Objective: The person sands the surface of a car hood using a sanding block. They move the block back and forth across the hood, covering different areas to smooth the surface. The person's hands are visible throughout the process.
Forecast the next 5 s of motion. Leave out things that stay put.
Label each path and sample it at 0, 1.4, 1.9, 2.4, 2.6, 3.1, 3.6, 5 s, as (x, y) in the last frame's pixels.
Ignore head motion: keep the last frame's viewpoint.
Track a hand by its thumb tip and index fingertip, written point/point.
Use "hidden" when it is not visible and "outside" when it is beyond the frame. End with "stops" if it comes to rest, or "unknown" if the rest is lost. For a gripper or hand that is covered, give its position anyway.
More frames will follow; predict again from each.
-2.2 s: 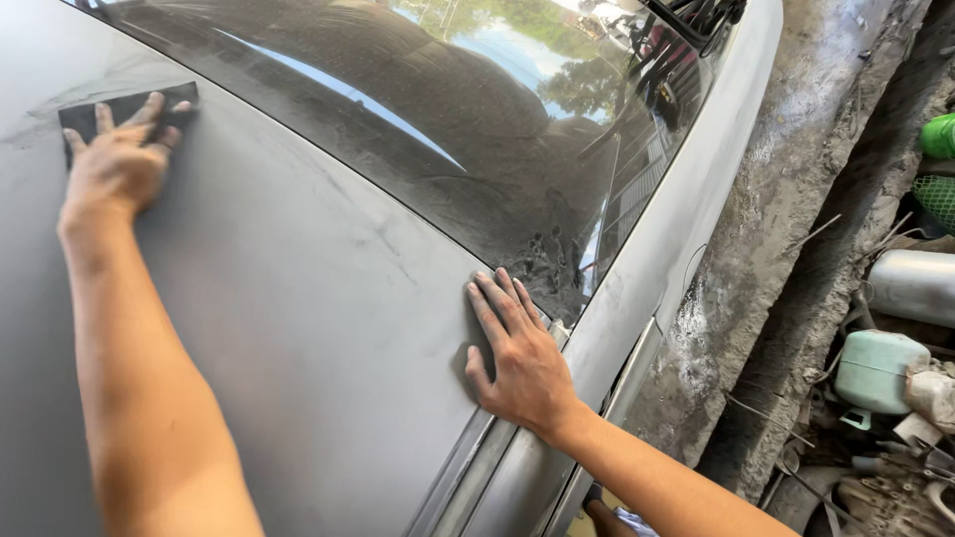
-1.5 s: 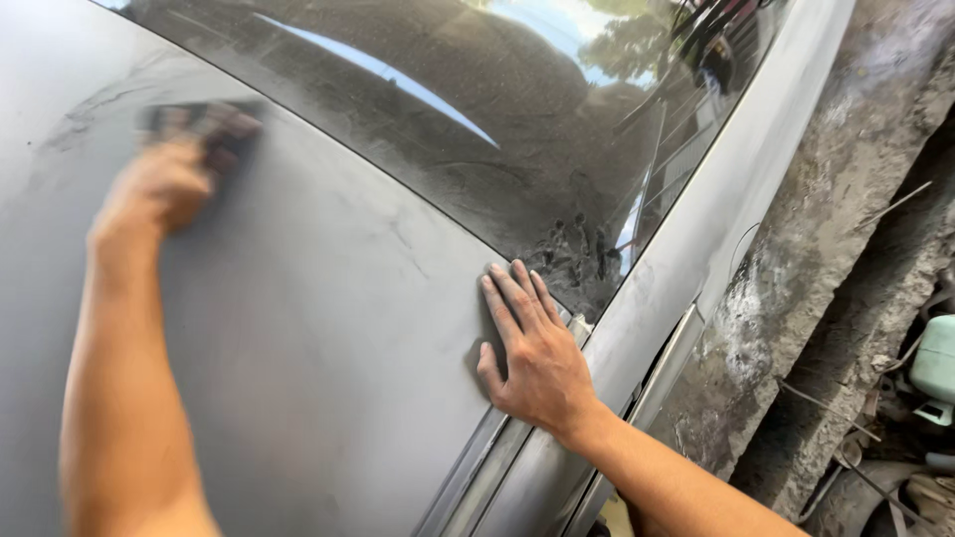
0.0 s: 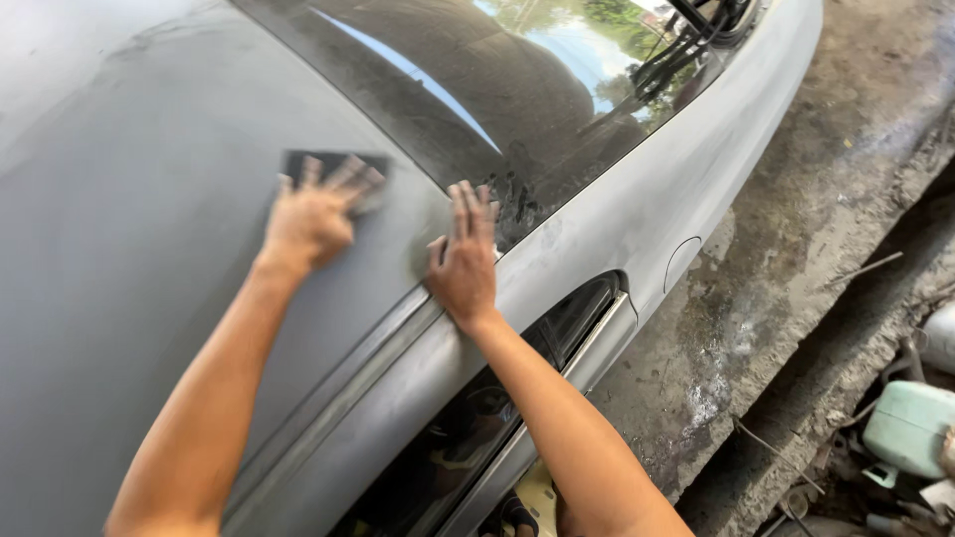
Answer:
dark gray sandpaper sheet: (334, 180) (388, 245) (357, 200) (324, 199) (419, 265) (377, 291) (369, 190) (287, 199)
left hand: (334, 209)/(356, 170) (395, 266)/(428, 227) (384, 226)/(394, 189) (378, 255)/(385, 204) (411, 280)/(444, 240) (396, 306)/(407, 255) (399, 234)/(426, 193) (362, 219)/(364, 177)
right hand: (444, 242)/(461, 190) (506, 230)/(505, 204) (508, 232)/(507, 206) (507, 229)/(507, 204) (507, 228)/(506, 203) (507, 230)/(505, 206) (508, 230)/(508, 204) (508, 238)/(506, 209)

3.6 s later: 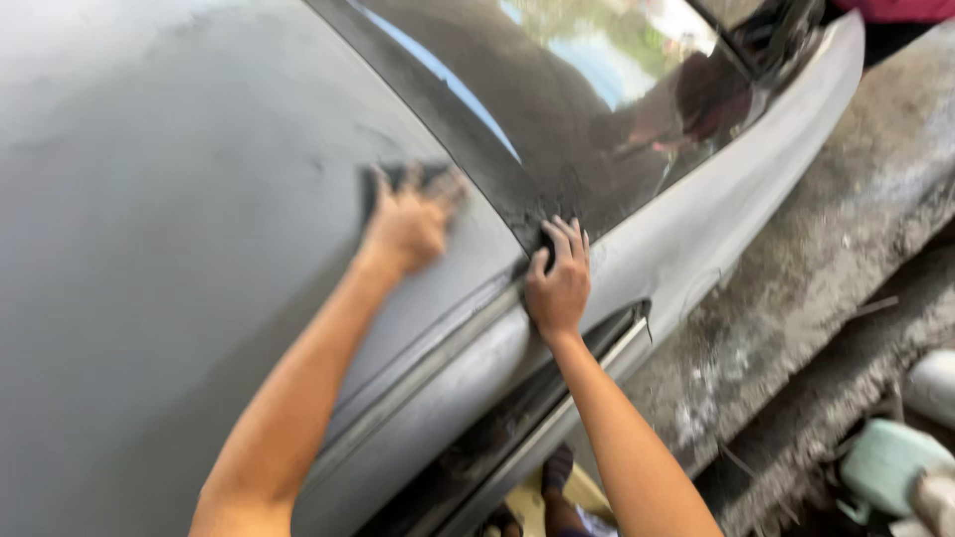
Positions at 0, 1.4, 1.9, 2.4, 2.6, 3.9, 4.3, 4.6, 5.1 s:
dark gray sandpaper sheet: (410, 195) (330, 197) (421, 242) (310, 121) (322, 186) (264, 48) (199, 59) (304, 101) (261, 116)
left hand: (435, 243)/(466, 204) (401, 225)/(407, 182) (432, 230)/(438, 187) (361, 141)/(352, 108) (363, 179)/(358, 139) (322, 66)/(306, 35) (259, 56)/(243, 31) (333, 110)/(323, 73) (354, 142)/(350, 107)
right hand: (544, 250)/(546, 224) (544, 258)/(544, 230) (545, 266)/(545, 235) (545, 265)/(544, 234) (545, 268)/(543, 236) (551, 266)/(551, 233) stops

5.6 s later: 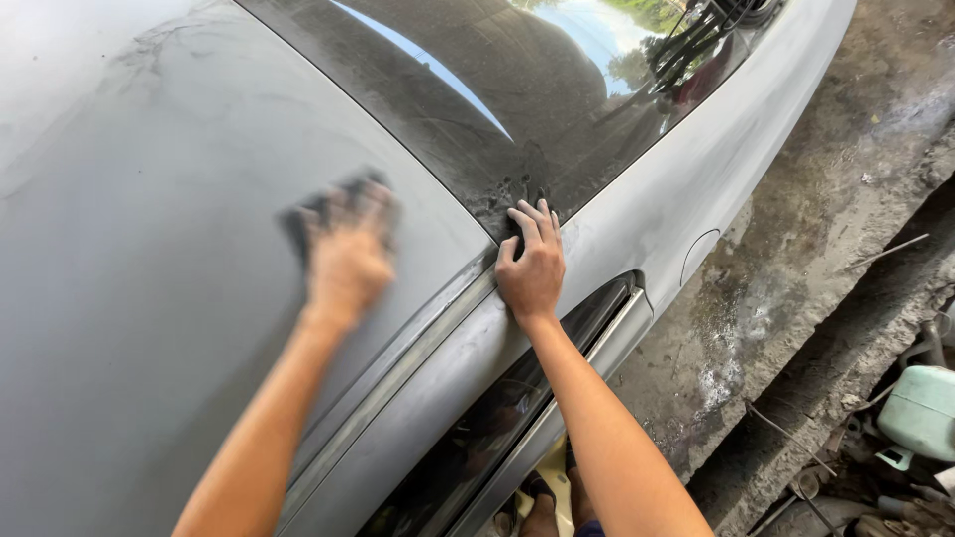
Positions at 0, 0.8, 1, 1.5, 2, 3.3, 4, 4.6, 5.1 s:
dark gray sandpaper sheet: (340, 221) (421, 230) (382, 229) (396, 259) (304, 419) (340, 307) (345, 329) (402, 249) (340, 321)
left hand: (391, 236)/(388, 188) (440, 247)/(441, 202) (434, 245)/(438, 209) (421, 276)/(414, 231) (266, 403)/(271, 393) (318, 455)/(317, 419) (339, 466)/(352, 429) (358, 480)/(346, 428) (375, 479)/(373, 431)
right hand: (516, 240)/(512, 213) (528, 231)/(520, 207) (531, 221)/(522, 197) (508, 211)/(501, 188) (417, 330)/(401, 290) (373, 298)/(338, 273) (365, 315)/(343, 274) (380, 283)/(364, 256) (377, 310)/(335, 290)

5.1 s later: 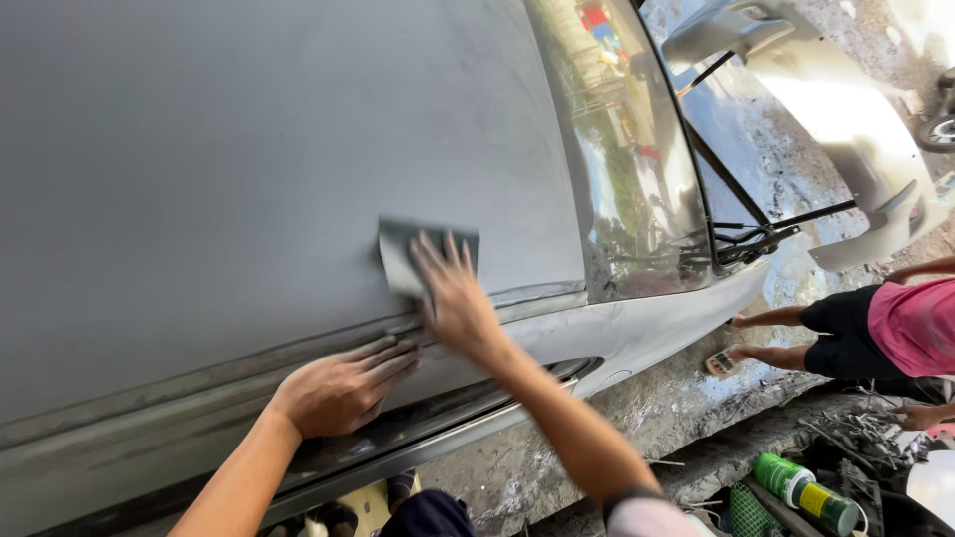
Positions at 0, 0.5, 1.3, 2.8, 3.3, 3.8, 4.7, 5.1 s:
dark gray sandpaper sheet: (428, 258) (488, 155) (533, 130) (450, 42) (520, 46) (421, 38) (270, 246) (547, 89)
left hand: (381, 396)/(415, 358) (382, 391)/(416, 357) (382, 391)/(414, 359) (381, 404)/(405, 376) (379, 403)/(405, 378) (378, 400)/(401, 377) (378, 409)/(400, 377) (378, 389)/(407, 359)
right hand: (465, 273)/(446, 234) (468, 197)/(473, 165) (487, 146)/(499, 124) (436, 58)/(450, 53) (497, 4)/outside (414, 51)/(430, 16) (296, 266)/(277, 220) (512, 86)/(521, 79)

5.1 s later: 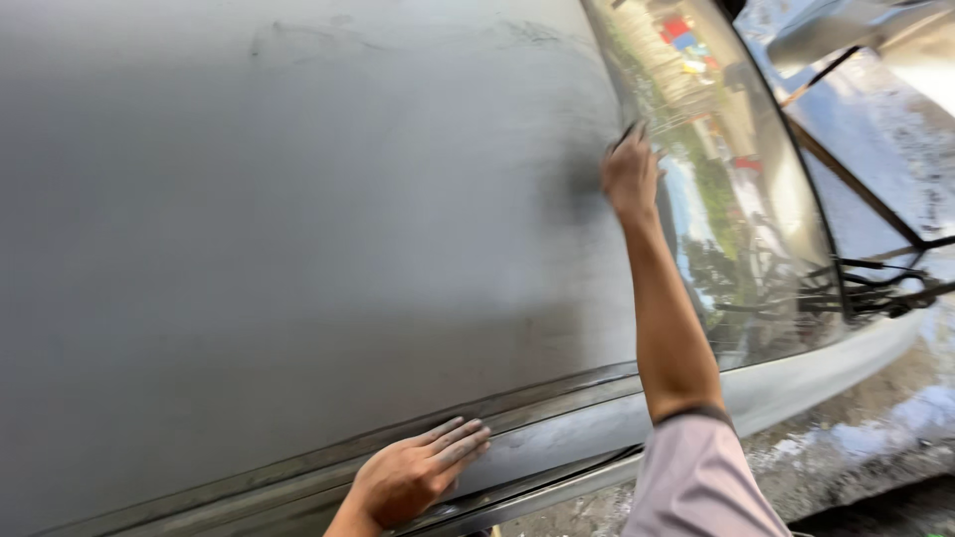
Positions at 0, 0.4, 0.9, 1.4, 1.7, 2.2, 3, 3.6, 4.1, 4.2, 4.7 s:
dark gray sandpaper sheet: (628, 149) (613, 242) (530, 356) (633, 311) (620, 294) (539, 352) (551, 289) (460, 369) (494, 278) (556, 284) (547, 324)
left hand: (456, 465)/(484, 437) (445, 471)/(477, 437) (423, 469)/(456, 437) (432, 466)/(469, 432) (459, 466)/(502, 405) (493, 462)/(539, 438) (501, 447)/(530, 435) (492, 457)/(524, 441) (462, 441)/(486, 413) (407, 448)/(435, 419) (378, 464)/(392, 434)
right hand: (590, 150)/(599, 141) (563, 282)/(575, 257) (531, 352)/(547, 316) (581, 338)/(603, 316) (575, 324)/(597, 297) (570, 365)/(559, 324) (564, 342)/(529, 312) (515, 384)/(473, 351) (521, 332)/(499, 318) (530, 324)/(519, 292) (498, 349)/(467, 322)

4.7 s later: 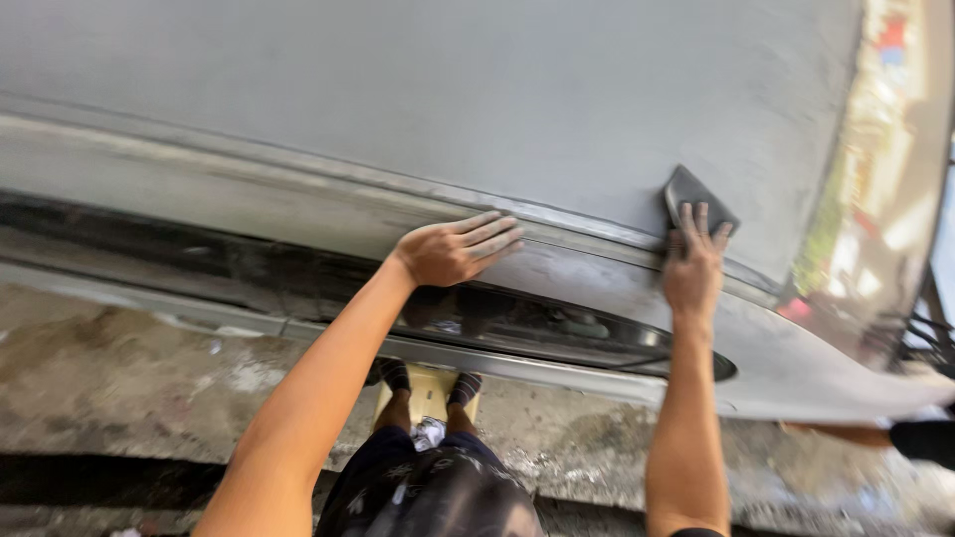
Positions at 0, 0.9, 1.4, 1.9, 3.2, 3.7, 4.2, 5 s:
dark gray sandpaper sheet: (698, 209) (691, 200) (572, 189) (507, 166) (646, 183) (556, 172) (537, 161) (729, 152)
left hand: (491, 258)/(518, 238) (477, 273)/(504, 253) (467, 266)/(492, 245) (455, 262)/(475, 240) (466, 252)/(491, 230) (451, 240)/(479, 225) (374, 153)/(390, 129) (375, 168)/(390, 154)
right hand: (632, 217)/(623, 178) (643, 218)/(650, 176) (586, 225)/(571, 173) (546, 207)/(537, 158) (611, 218)/(613, 172) (569, 211)/(574, 166) (563, 200)/(559, 152) (703, 174)/(723, 132)

